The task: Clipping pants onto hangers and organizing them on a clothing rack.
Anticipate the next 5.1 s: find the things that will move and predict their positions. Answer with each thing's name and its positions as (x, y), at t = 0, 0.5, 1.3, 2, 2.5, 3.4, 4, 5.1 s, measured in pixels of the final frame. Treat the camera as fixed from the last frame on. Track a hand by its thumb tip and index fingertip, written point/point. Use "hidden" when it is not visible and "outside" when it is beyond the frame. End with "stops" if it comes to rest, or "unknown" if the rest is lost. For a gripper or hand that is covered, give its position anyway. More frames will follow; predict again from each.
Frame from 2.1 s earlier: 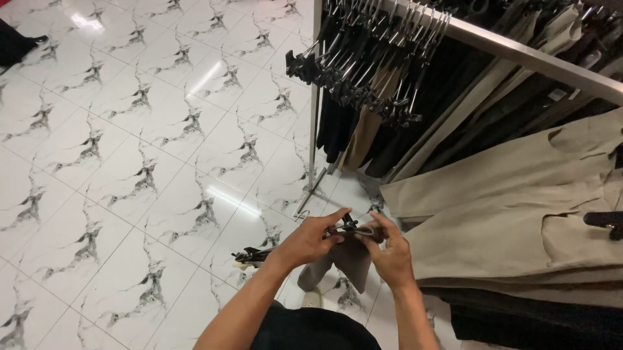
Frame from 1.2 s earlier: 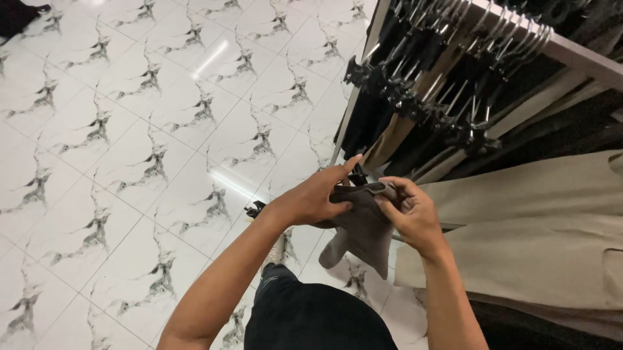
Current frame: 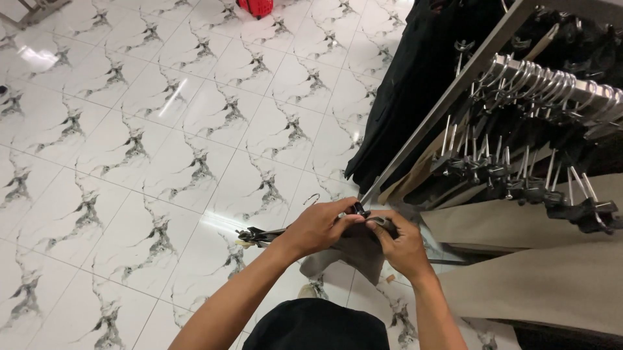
grey pants: (353, 253) (342, 250) (346, 260) (354, 264) (342, 262) (358, 247) (356, 243) (375, 256)
black and metal clip hanger: (304, 224) (284, 227) (293, 239) (302, 235) (321, 225) (359, 211) (360, 214) (378, 224)
left hand: (361, 219)/(360, 206) (341, 210)/(344, 203) (352, 228)/(352, 213) (357, 233)/(360, 215) (326, 231)/(329, 213) (300, 212)/(287, 198) (304, 223)/(289, 203) (323, 234)/(319, 215)
right hand: (370, 221)/(369, 217) (358, 218)/(357, 216) (368, 223)/(367, 221) (365, 240)/(370, 228) (379, 245)/(381, 231) (439, 237)/(440, 231) (447, 232)/(442, 222) (461, 239)/(454, 228)

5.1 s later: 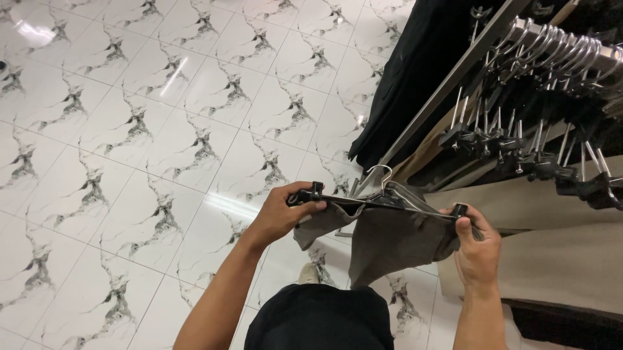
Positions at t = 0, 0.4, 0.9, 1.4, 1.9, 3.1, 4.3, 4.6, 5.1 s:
grey pants: (378, 231) (372, 232) (354, 235) (375, 279) (402, 349) outside (381, 268) (370, 239) (367, 229)
black and metal clip hanger: (382, 200) (367, 205) (352, 214) (368, 251) (394, 320) (414, 348) (376, 236) (368, 213) (363, 205)
left hand: (326, 209)/(322, 190) (321, 208)/(315, 206) (306, 220)/(299, 215) (324, 267)/(310, 252) (348, 345)/(329, 326) outside (321, 240)/(313, 232) (316, 214)/(309, 206) (313, 199)/(307, 195)
right hand: (465, 216)/(458, 206) (438, 217)/(432, 207) (412, 226)/(412, 214) (435, 253)/(431, 242) (483, 327)/(486, 301) (498, 349)/(476, 344) (476, 252)/(453, 254) (465, 231)/(442, 230) (423, 227)/(424, 223)

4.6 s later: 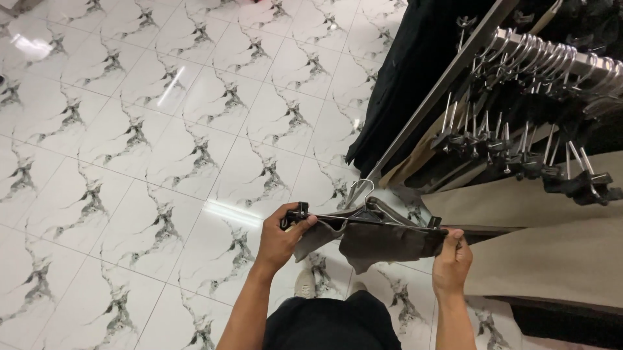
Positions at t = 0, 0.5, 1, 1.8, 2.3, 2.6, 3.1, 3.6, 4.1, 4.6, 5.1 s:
grey pants: (368, 241) (364, 232) (357, 235) (345, 216) (338, 217) (334, 217) (357, 234) (379, 251) (345, 253) (338, 258) (335, 260)
black and metal clip hanger: (365, 216) (360, 208) (347, 204) (343, 182) (331, 179) (324, 181) (308, 196) (321, 218) (310, 213) (295, 215) (312, 226)
left hand: (314, 218)/(307, 211) (311, 204)/(305, 200) (300, 203)/(291, 198) (288, 179)/(276, 167) (274, 178)/(262, 166) (266, 181)/(257, 169) (319, 203)/(314, 170) (361, 223)/(368, 204) (356, 222)/(362, 196) (348, 224)/(352, 202) (269, 230)/(248, 202)
right hand: (459, 230)/(437, 231) (419, 228)/(420, 224) (425, 229)/(419, 224) (436, 210)/(426, 210) (439, 203)/(425, 200) (427, 200)/(414, 202) (400, 203)/(393, 205) (390, 215)/(387, 217) (365, 213)/(365, 214) (348, 237)/(356, 215) (364, 242)/(371, 230)

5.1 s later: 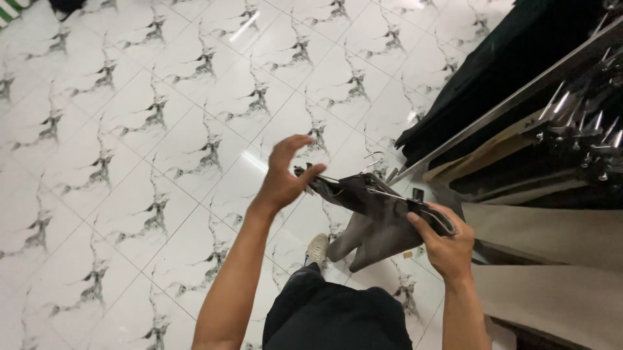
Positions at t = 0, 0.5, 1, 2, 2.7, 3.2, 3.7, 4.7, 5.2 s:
grey pants: (375, 222) (448, 289) (497, 341) outside outside outside outside (462, 329) outside
black and metal clip hanger: (362, 184) (462, 251) (504, 309) outside outside outside outside outside outside
left hand: (326, 171)/(313, 141) (383, 264)/(388, 258) outside/(439, 328) outside outside outside outside (448, 285)/(438, 272) (574, 321)/(566, 295)
right hand: (409, 214)/(420, 205) (552, 311)/(561, 323) outside outside outside outside (569, 338)/(576, 337) outside outside

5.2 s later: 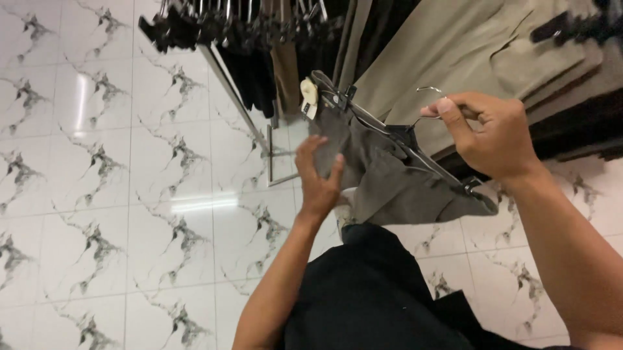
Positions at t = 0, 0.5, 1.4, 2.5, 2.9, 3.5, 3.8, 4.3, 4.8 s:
grey pants: (385, 180) (432, 94) (455, 76) (457, 69) (448, 102) (441, 124) (418, 132) (423, 119) (423, 119)
black and metal clip hanger: (402, 134) (443, 15) outside outside outside hidden hidden hidden hidden
left hand: (340, 157)/(328, 141) (441, 90)/(428, 62) (498, 22)/outside (331, 164)/(333, 163) (314, 194)/(316, 195) (260, 259)/(264, 258) (257, 258)/(261, 257) (271, 253)/(273, 255) (308, 225)/(311, 225)
right hand: (438, 104)/(429, 111) outside outside (442, 119)/(450, 116) (419, 158)/(424, 165) (390, 184)/(398, 178) (373, 190)/(379, 182) (348, 259)/(348, 255) (367, 201)/(377, 198)

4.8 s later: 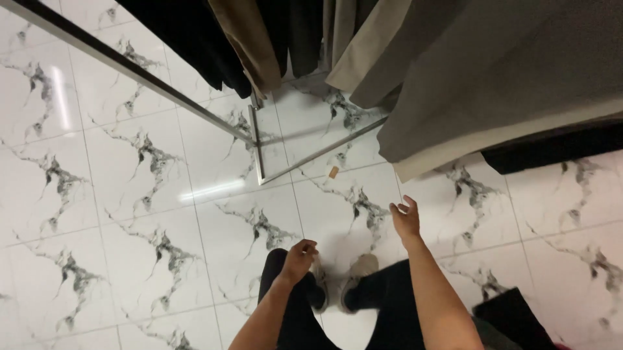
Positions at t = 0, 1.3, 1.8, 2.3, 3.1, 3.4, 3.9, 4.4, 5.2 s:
grey pants: (496, 73) (397, 159) (409, 157) (409, 161) (420, 159) (426, 149) (432, 136) (438, 127) (453, 116)
left hand: (311, 248)/(317, 245) (360, 202)/(362, 217) (355, 206)/(357, 210) (362, 194)/(366, 202) (361, 200)/(357, 197) (381, 185)/(388, 189) (386, 190)/(385, 199) (398, 150)/(397, 144) (427, 167)/(423, 143)
right hand: (391, 205)/(405, 197) (373, 209)/(369, 216) (387, 219)/(380, 230) (387, 207)/(389, 205) (395, 210)/(388, 216) (415, 204)/(409, 203) (423, 189)/(413, 193) (434, 188)/(428, 195) (464, 185)/(452, 196)

